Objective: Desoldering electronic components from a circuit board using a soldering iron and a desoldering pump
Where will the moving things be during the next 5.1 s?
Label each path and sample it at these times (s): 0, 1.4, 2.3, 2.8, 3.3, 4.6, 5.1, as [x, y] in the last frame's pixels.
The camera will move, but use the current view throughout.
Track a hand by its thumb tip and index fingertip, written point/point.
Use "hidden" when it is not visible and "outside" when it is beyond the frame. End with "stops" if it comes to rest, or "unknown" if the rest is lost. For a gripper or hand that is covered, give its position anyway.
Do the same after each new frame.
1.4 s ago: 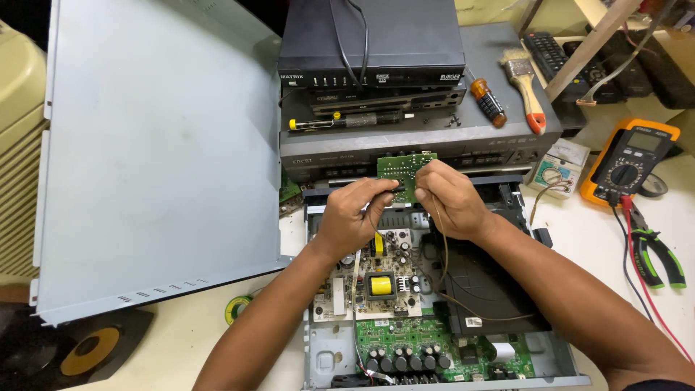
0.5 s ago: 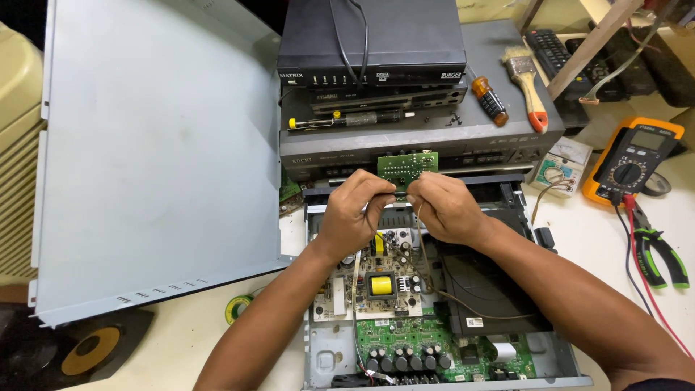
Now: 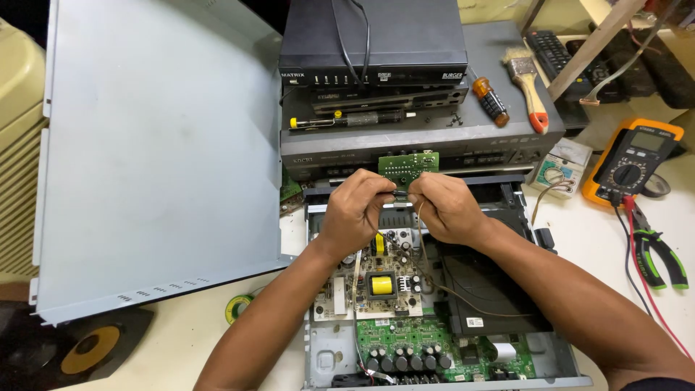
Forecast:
black alligator clip test lead: [397, 193] [400, 201] [400, 197] [374, 192] [370, 202] [365, 198] [375, 199]
left hand: [394, 189]/[396, 187] [395, 195]/[402, 194] [403, 199]/[403, 190] [387, 190]/[377, 192] [396, 191]/[376, 203] [377, 184]/[367, 201] [403, 199]/[388, 197]
right hand: [416, 191]/[411, 199] [413, 197]/[413, 207] [410, 193]/[411, 203] [422, 186]/[416, 184] [409, 191]/[407, 181] [419, 182]/[419, 179] [428, 179]/[422, 180]

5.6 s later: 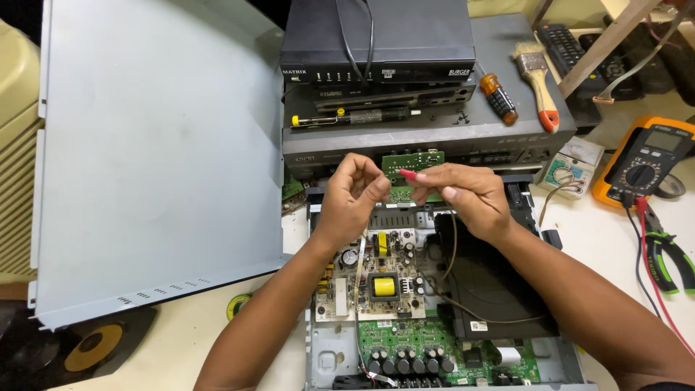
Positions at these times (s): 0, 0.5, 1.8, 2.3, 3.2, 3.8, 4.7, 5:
red alligator clip test lead: [409, 175] [402, 190] [404, 202] [405, 190] [419, 164] [419, 169] [407, 184] [407, 184]
black alligator clip test lead: [361, 189] [367, 193] [376, 196] [364, 187] hidden hidden [381, 202] [375, 185]
left hand: [386, 178]/[380, 174] [388, 185]/[387, 179] [391, 194]/[384, 191] [380, 181]/[377, 178] [357, 223]/[364, 217] [362, 223]/[366, 218] [367, 206]/[380, 191] [374, 189]/[383, 174]
right hand: [441, 186]/[414, 184] [413, 196]/[408, 182] [406, 201]/[403, 204] [411, 198]/[405, 185] [421, 177]/[413, 171] [423, 177]/[415, 173] [413, 185]/[405, 184] [410, 187]/[403, 185]

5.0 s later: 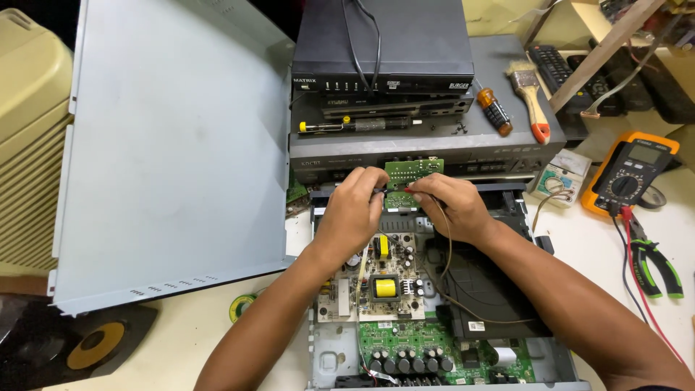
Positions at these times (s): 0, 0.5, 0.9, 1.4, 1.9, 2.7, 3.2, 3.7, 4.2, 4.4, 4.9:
red alligator clip test lead: [409, 189] [407, 190] [410, 193] [402, 198] [401, 201] stops
black alligator clip test lead: [379, 190] [387, 192] [378, 203] stops
left hand: [378, 194]/[387, 180] [388, 190]/[395, 189] [386, 200]/[389, 196] [382, 199]/[383, 195] stops
right hand: [413, 192]/[406, 190] [417, 193]/[411, 189] [419, 193]/[415, 192] [411, 198]/[406, 202] [407, 201]/[401, 205] [405, 203]/[402, 204] stops

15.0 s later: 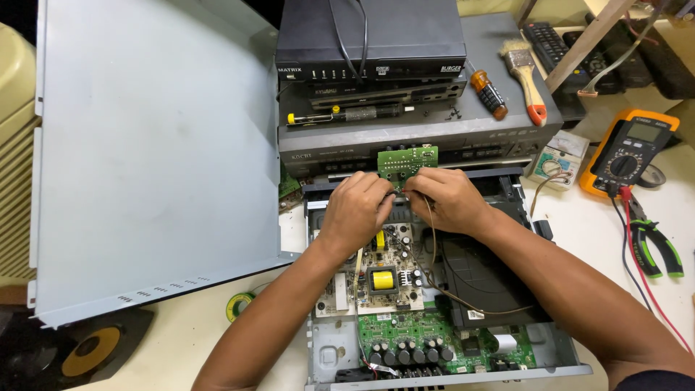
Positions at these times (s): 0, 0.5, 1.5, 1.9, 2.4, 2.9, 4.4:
red alligator clip test lead: [404, 190] [409, 191] [410, 191] [409, 191] [410, 191] [409, 191] [418, 178]
right hand: [410, 189]/[406, 190] [412, 191]/[411, 193] [412, 191]/[409, 194] [412, 191]/[410, 193] [411, 192]/[411, 194] [412, 193]/[411, 195] [421, 179]/[416, 181]

